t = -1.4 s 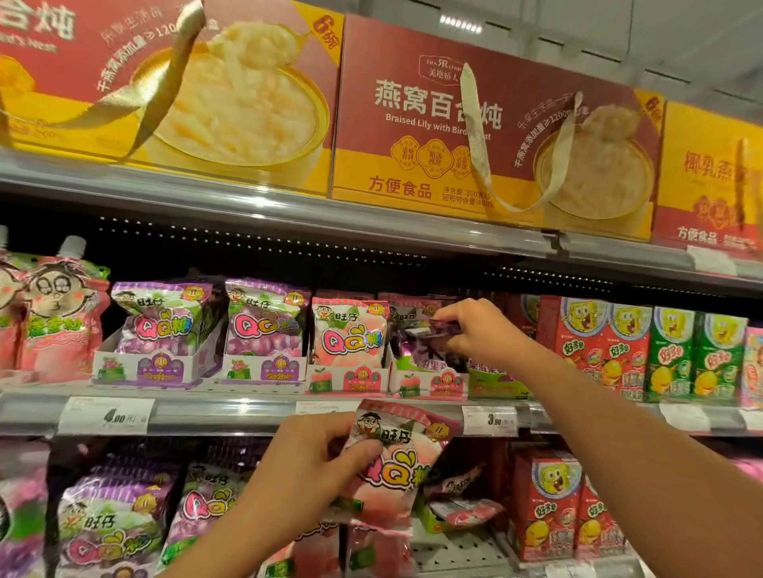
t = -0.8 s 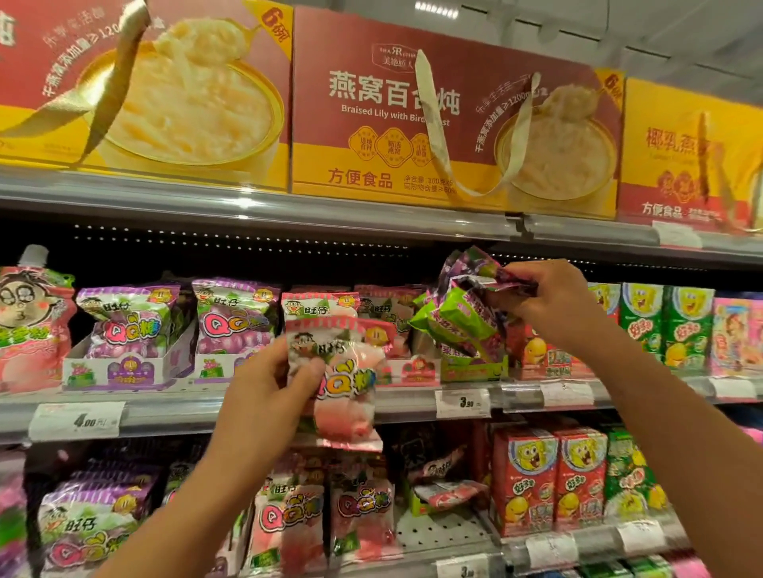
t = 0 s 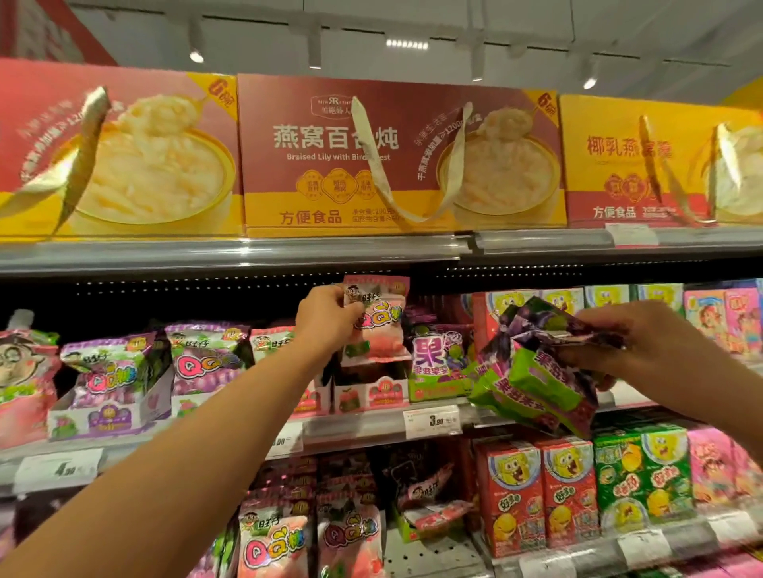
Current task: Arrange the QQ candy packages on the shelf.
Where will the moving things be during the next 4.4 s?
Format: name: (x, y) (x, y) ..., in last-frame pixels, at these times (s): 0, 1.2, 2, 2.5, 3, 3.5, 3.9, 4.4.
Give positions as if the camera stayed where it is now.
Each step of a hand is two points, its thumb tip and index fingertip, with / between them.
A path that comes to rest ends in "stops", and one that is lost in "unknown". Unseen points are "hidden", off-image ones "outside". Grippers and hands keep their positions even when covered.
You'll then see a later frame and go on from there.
pink peach QQ candy bag: (376, 319) (368, 347) (361, 354) stops
bunch of purple and green grape gummy bags: (536, 366) (538, 410) (484, 506) outside outside outside outside (280, 567)
left hand: (360, 303)/(360, 309) (369, 319)/(369, 294) (451, 490)/(442, 423) outside/(372, 567) outside/(318, 575) outside/(244, 560) outside/(216, 568) outside/(240, 541)
right hand: (562, 358)/(560, 356) (560, 395)/(555, 392) (501, 481)/(493, 471) (375, 564)/(382, 522) (361, 531)/(365, 518) (428, 536)/(418, 469) (443, 487)/(440, 480) (441, 458)/(436, 451)

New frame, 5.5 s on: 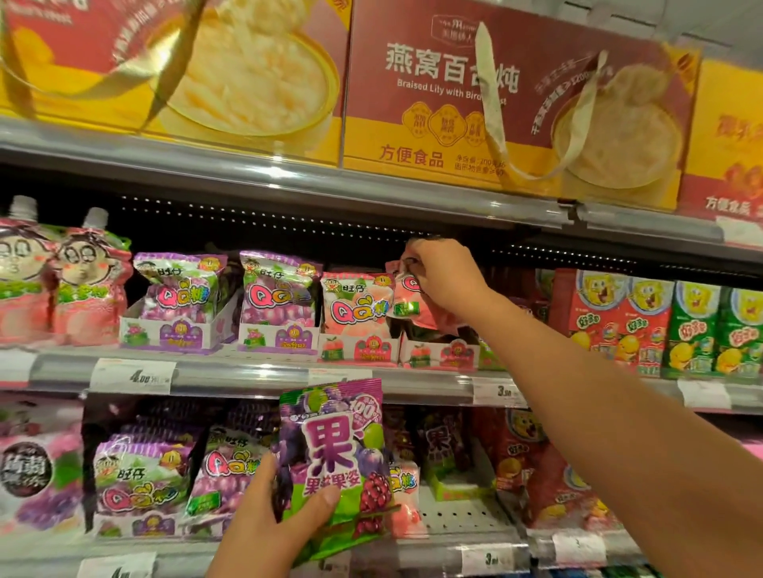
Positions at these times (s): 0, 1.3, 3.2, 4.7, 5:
bunch of purple and green grape gummy bags: (335, 465) (426, 406) (514, 533) (465, 444) (461, 450)
bunch of pink peach QQ candy bags: (420, 298) (429, 312) stops
left hand: (337, 496)/(308, 453) (435, 433)/(404, 386) (439, 413)/(434, 393) (431, 486)/(433, 488) (431, 466)/(435, 453)
right hand: (421, 265)/(409, 255) (462, 433)/(458, 377) (524, 569)/(544, 528) (468, 446)/(483, 430) (462, 459)/(479, 459)

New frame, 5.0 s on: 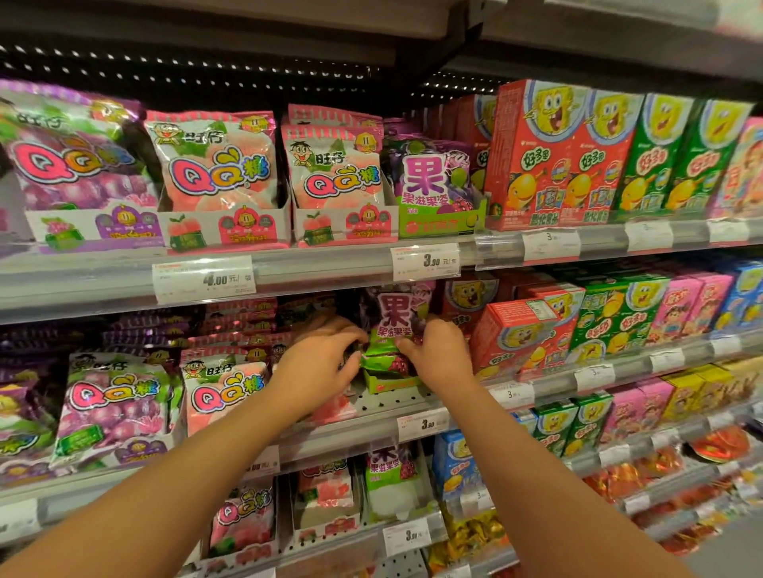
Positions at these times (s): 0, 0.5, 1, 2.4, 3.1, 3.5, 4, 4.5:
bunch of purple and green grape gummy bags: (395, 330) (396, 328) (405, 324) (386, 335) (391, 339) (387, 341) (389, 345) (386, 338)
left hand: (361, 351)/(366, 337) (380, 366)/(377, 351) (383, 357)/(375, 347) (371, 354)/(376, 328) (374, 314)/(373, 320) (374, 308)/(379, 306) (372, 293)/(371, 291) (372, 290)/(371, 285)
right hand: (397, 338)/(416, 335) (421, 330)/(434, 302) (423, 326)/(437, 308) (396, 352)/(410, 329) (399, 349)/(413, 341) (389, 367)/(383, 342) (388, 371)/(385, 350) (380, 373)/(374, 343)

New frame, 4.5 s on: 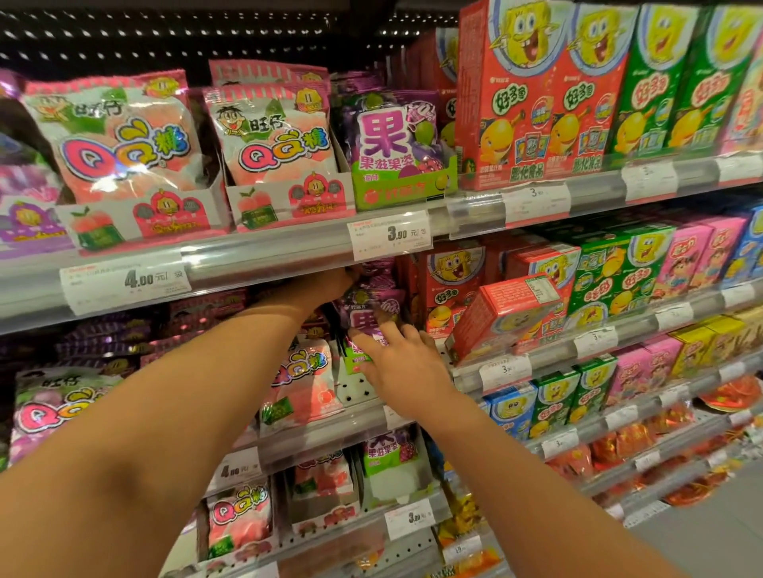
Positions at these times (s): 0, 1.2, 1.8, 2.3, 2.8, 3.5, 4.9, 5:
bunch of pink peach QQ candy bags: (273, 139) (273, 139) (273, 139) (273, 139) (273, 139) (273, 139) (284, 150) (285, 146)
red cartoon fish snack box: (505, 319) (486, 319) (478, 312) stops
left hand: (352, 270)/(352, 265) (454, 422)/(447, 388) (453, 358)/(437, 328) (468, 322)/(435, 302) (471, 325)/(440, 310) (473, 334)/(448, 312) (303, 252)/(281, 198) (302, 253)/(281, 199)
right hand: (364, 359)/(356, 327) (485, 285)/(469, 251) (492, 281)/(481, 242) (555, 270)/(542, 244) (532, 270)/(535, 256) (565, 262)/(565, 245) (248, 108)/(243, 81) (266, 113)/(263, 76)

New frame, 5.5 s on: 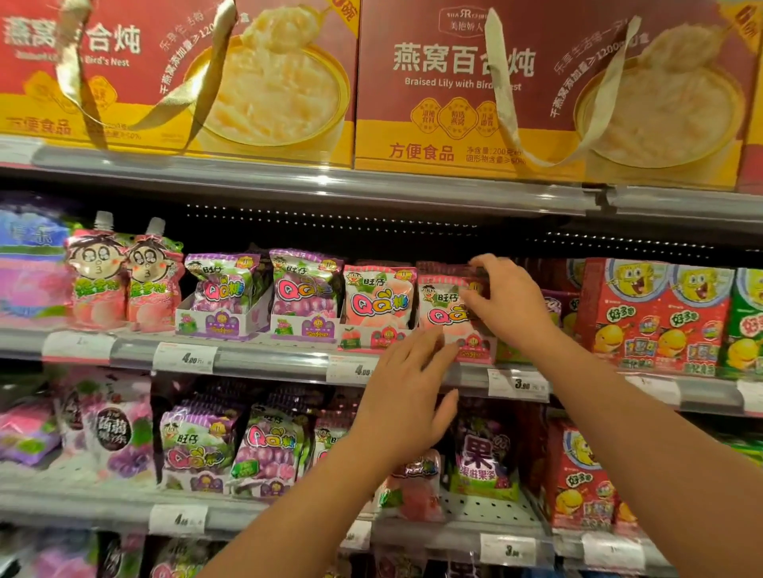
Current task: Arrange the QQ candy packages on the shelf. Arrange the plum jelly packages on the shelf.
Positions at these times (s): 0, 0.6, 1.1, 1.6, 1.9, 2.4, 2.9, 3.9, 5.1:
left hand: (454, 388)/(452, 346) (229, 522)/(231, 493) (59, 535)/(76, 504) (16, 559)/(35, 507) (22, 556)/(37, 499) outside outside outside outside
right hand: (464, 290)/(473, 266) outside/(278, 510) outside/(277, 527) outside/(248, 531) outside/(106, 515) outside/(109, 518) (75, 425)/(113, 379) outside outside

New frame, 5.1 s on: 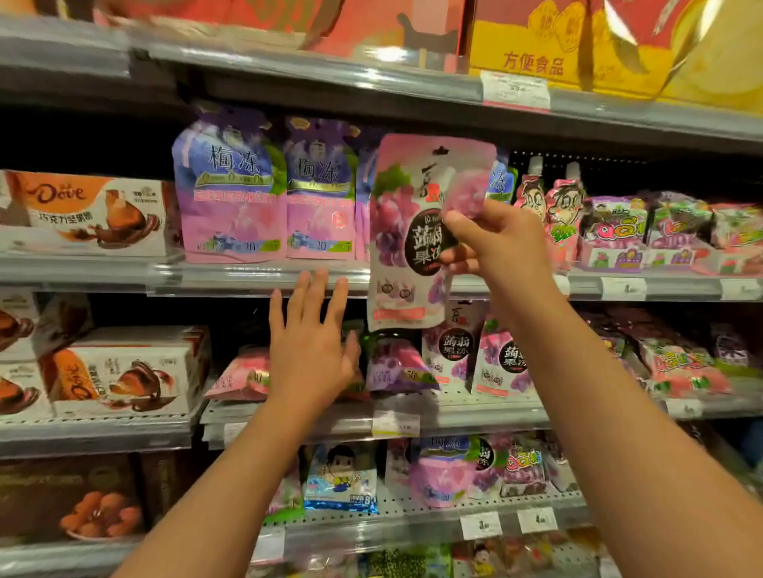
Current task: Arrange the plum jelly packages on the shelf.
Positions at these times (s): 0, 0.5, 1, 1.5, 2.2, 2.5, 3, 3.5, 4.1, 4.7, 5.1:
pink and white grape konjac jelly pouch: (426, 234) (518, 506) (565, 534) (561, 521) (453, 468) (445, 465) (448, 457) hidden hidden hidden hidden
blue and pink plum jelly pouch: (444, 471) (444, 471) (436, 470) (442, 476) (361, 562) (352, 571) (388, 536) (420, 456) (393, 195) (321, 195) (322, 195)
left hand: (350, 334)/(336, 287) (390, 478)/(392, 456) (414, 470)/(413, 461) (429, 468)/(430, 470) (336, 544)/(339, 539) (326, 551)/(330, 550) (356, 522)/(358, 525) (392, 445)/(385, 450) (313, 315)/(297, 277) (309, 311)/(297, 270) (215, 231)/(197, 202)
right hand: (448, 220)/(445, 225) (543, 488)/(541, 481) (584, 522)/(584, 525) (578, 513)/(575, 508) (471, 463)/(467, 461) (461, 462)/(458, 458) (438, 520)/(433, 500) (443, 450)/(445, 454) (421, 202)/(422, 218) (348, 202)/(348, 204) (407, 150)/(405, 135)

